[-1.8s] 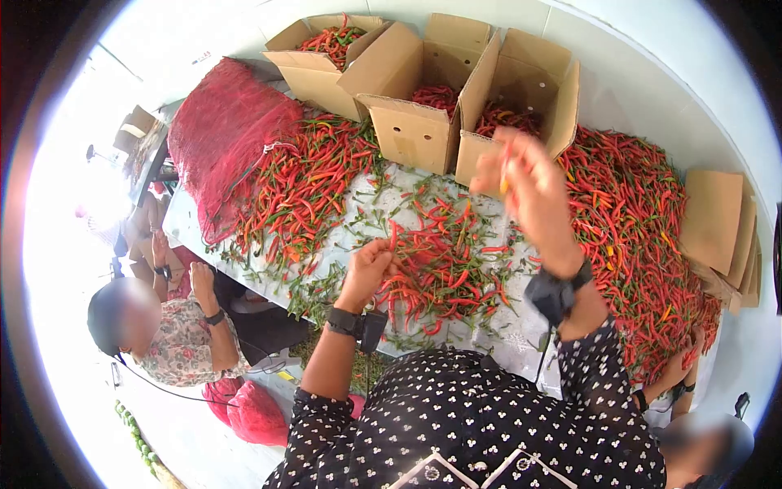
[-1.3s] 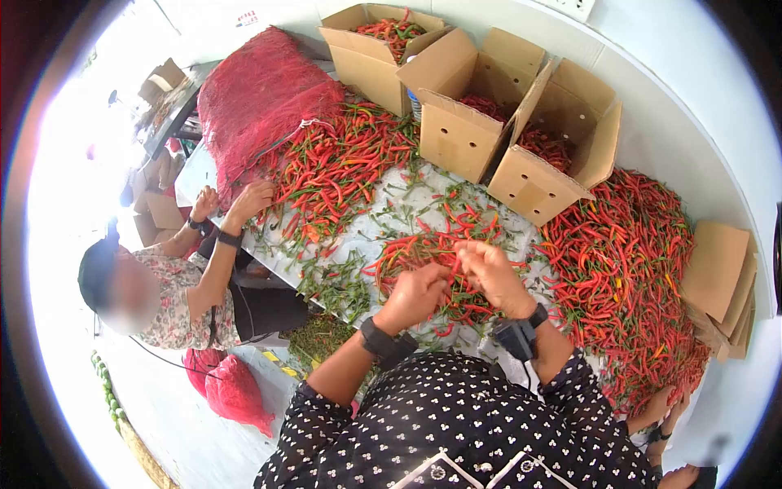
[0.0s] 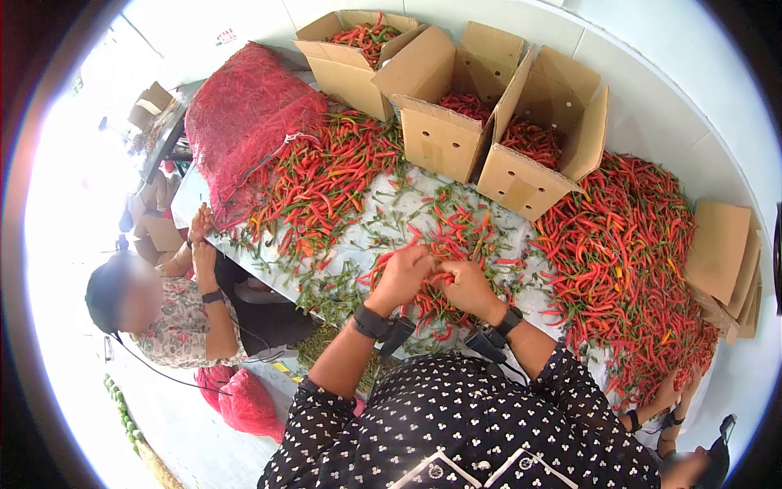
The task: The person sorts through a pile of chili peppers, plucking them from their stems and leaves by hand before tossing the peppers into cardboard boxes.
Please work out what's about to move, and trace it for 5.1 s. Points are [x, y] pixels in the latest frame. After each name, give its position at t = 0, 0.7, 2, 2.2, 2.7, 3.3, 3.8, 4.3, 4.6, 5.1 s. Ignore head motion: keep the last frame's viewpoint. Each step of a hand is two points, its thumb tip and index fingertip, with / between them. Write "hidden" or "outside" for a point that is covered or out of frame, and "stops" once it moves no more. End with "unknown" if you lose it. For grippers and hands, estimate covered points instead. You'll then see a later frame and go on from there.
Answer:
handful of red chili peppers: [440, 271] [475, 273] [470, 261] [477, 274] [486, 252] [493, 256] [479, 251] [489, 259] [502, 265] [493, 257]
left hand: [430, 259]/[426, 266] [432, 236]/[438, 231] [456, 246]/[452, 245] [430, 216]/[429, 214] [442, 229]/[443, 222] [427, 223]/[421, 216] [458, 245]/[453, 245] [461, 241]/[460, 253] [451, 207]/[447, 203] [464, 254]/[463, 250]
right hand: [433, 281]/[437, 273] [472, 254]/[470, 257] [456, 266]/[460, 260] [471, 257]/[468, 268] [481, 245]/[479, 244] [493, 244]/[491, 245] [476, 248]/[471, 245] [470, 261]/[469, 259] [499, 254]/[493, 253] [488, 248]/[484, 242]

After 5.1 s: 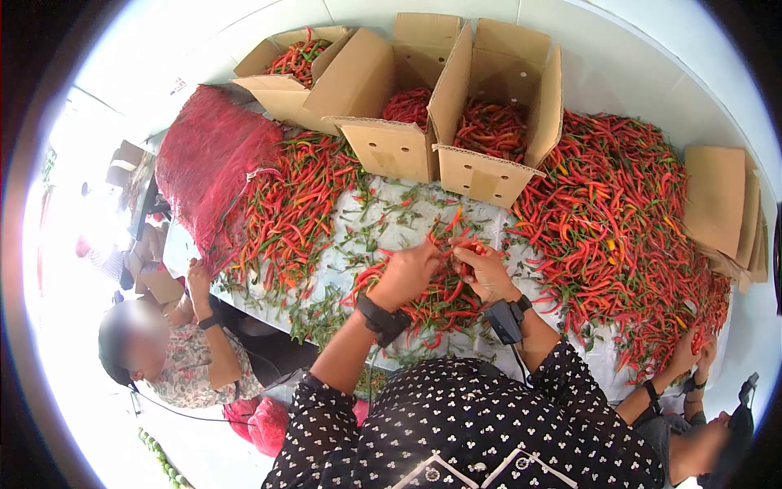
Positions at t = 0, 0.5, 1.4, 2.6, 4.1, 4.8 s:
handful of red chili peppers: [466, 258] [488, 260] [468, 265] [464, 270] [398, 271] [411, 248]
left hand: [435, 261]/[433, 256] [419, 230]/[416, 226] [434, 264]/[432, 265] [443, 274]/[446, 270] [372, 280]/[378, 268] [373, 275]/[386, 280]
right hand: [458, 251]/[453, 244] [488, 243]/[483, 250] [448, 264]/[454, 264] [447, 279]/[450, 275] [378, 277]/[378, 269] [396, 248]/[394, 247]

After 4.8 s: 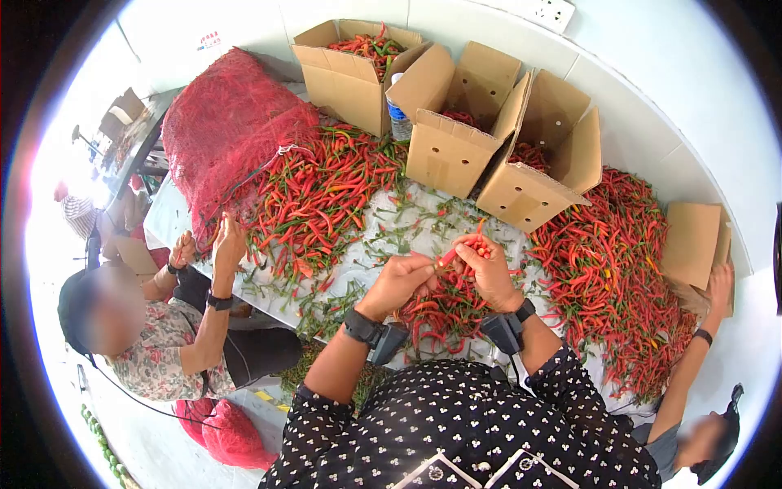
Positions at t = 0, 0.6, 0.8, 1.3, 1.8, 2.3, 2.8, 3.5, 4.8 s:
handful of red chili peppers: [472, 248] [483, 78] hidden hidden hidden hidden hidden hidden hidden
small bunch of red-orange chili peppers: hidden hidden hidden hidden [443, 265] [466, 272] [447, 288] [463, 293] [467, 308]
left hand: [430, 269]/[440, 277] [368, 281]/[367, 272] [395, 300]/[389, 296] [433, 274]/[433, 279] [435, 293]/[433, 290] [414, 270]/[421, 271] [426, 275]/[419, 276] [407, 301]/[403, 294] [398, 277]/[391, 296]
right hand: [458, 246]/[454, 245] [483, 82]/[493, 61] [466, 128]/[466, 111] [431, 294]/[430, 291] [443, 278]/[448, 278] [470, 260]/[461, 270] [444, 276]/[441, 278] [466, 280]/[466, 281] [459, 296]/[454, 303]

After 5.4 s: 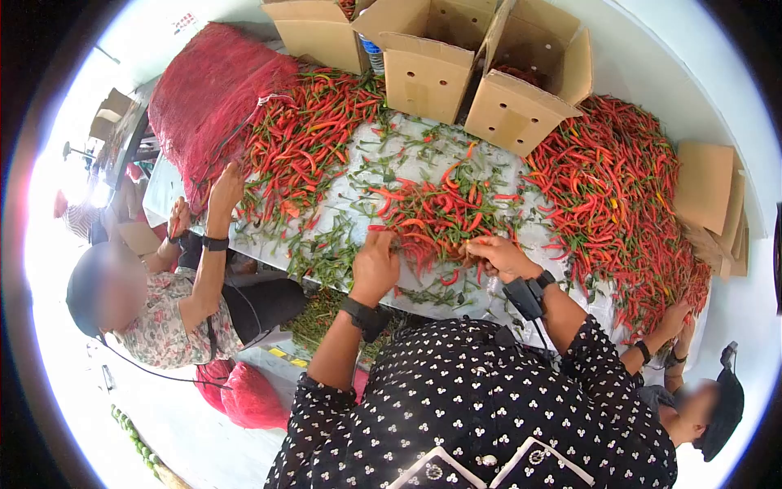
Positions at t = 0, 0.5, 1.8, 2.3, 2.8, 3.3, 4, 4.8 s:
small bunch of red-orange chili peppers: [472, 259] [472, 263] [447, 269] [426, 251] [450, 240] [541, 275] hidden hidden
left hand: [397, 255]/[393, 234] [426, 256]/[422, 250] [388, 239]/[387, 234] [407, 252]/[408, 255] [437, 277]/[437, 277] [416, 277]/[416, 270] [421, 287]/[421, 283] [460, 274]/[461, 266]
right hand: [467, 246]/[464, 253] [468, 247]/[463, 253] [442, 249]/[441, 252] [427, 232]/[425, 235] [452, 230]/[450, 239] [544, 271]/[538, 273] [548, 354]/[554, 354] [514, 251]/[507, 245]

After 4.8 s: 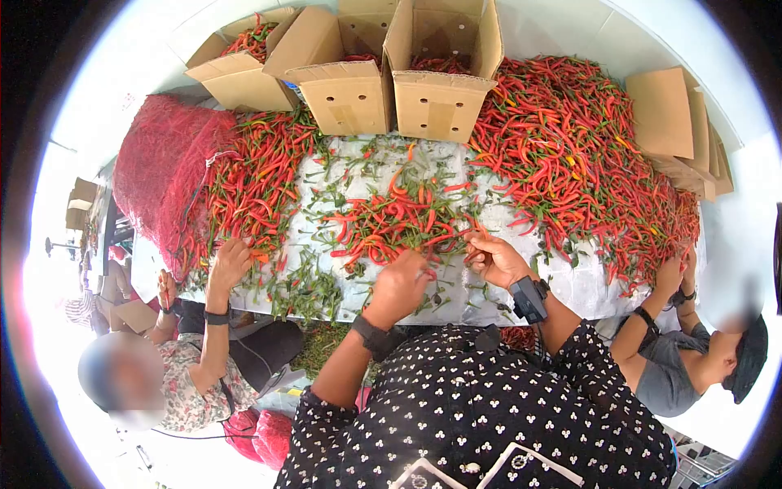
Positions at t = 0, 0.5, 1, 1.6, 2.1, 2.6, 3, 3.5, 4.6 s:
thin dark red chili peppers: [473, 238] [470, 247] [433, 242] [447, 247] [465, 249] [468, 250] [506, 256] hidden hidden
curved red chili pepper: hidden hidden [407, 280] [421, 264] [450, 266] [443, 263] [437, 258] [454, 261] [435, 166]
left hand: [425, 277]/[423, 269] [386, 257]/[382, 252] [403, 283]/[400, 276] [417, 261]/[418, 260] [446, 268]/[446, 267] [439, 263]/[438, 264] [437, 254]/[438, 253] [448, 260]/[447, 259] [373, 207]/[365, 200]
right hand: [474, 239]/[466, 235] [477, 235]/[465, 230] [434, 240]/[434, 240] [452, 236]/[446, 239] [470, 239]/[463, 241] [476, 241]/[469, 241] [517, 243]/[509, 249] [529, 296]/[531, 298] [437, 157]/[425, 163]

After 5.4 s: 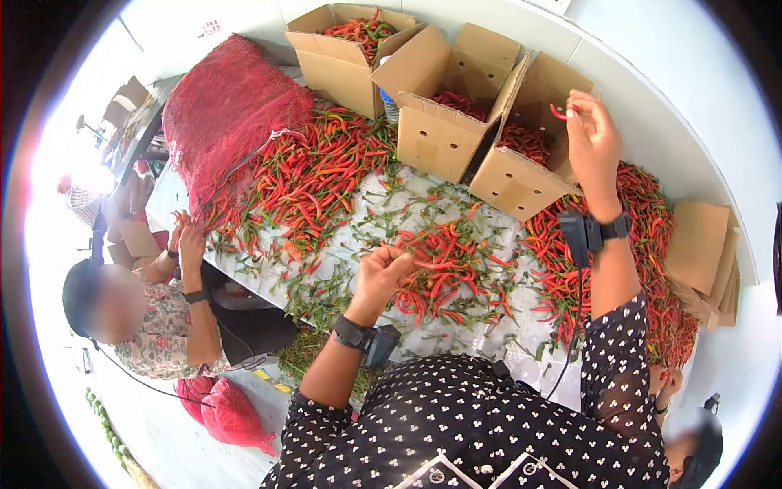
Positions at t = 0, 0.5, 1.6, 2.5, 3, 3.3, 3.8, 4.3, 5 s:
few orange-green chili peppers: hidden [440, 308] [497, 267] [491, 261] [477, 263] [502, 256] [492, 245] [570, 119] hidden
left hand: [406, 254]/[407, 262] [441, 303]/[435, 312] [447, 234]/[447, 229] [463, 237]/[454, 236] [466, 226]/[461, 225] [473, 220]/[461, 216] [475, 259]/[475, 252] [445, 206]/[440, 201] [488, 251]/[478, 255]
right hand: [571, 111]/[571, 104] [447, 321]/[449, 320] [497, 253]/[490, 258] [486, 258]/[483, 262] [472, 261]/[473, 262] [505, 245]/[500, 254] [482, 250]/[483, 249] [571, 128]/[580, 122] [488, 264]/[489, 263]

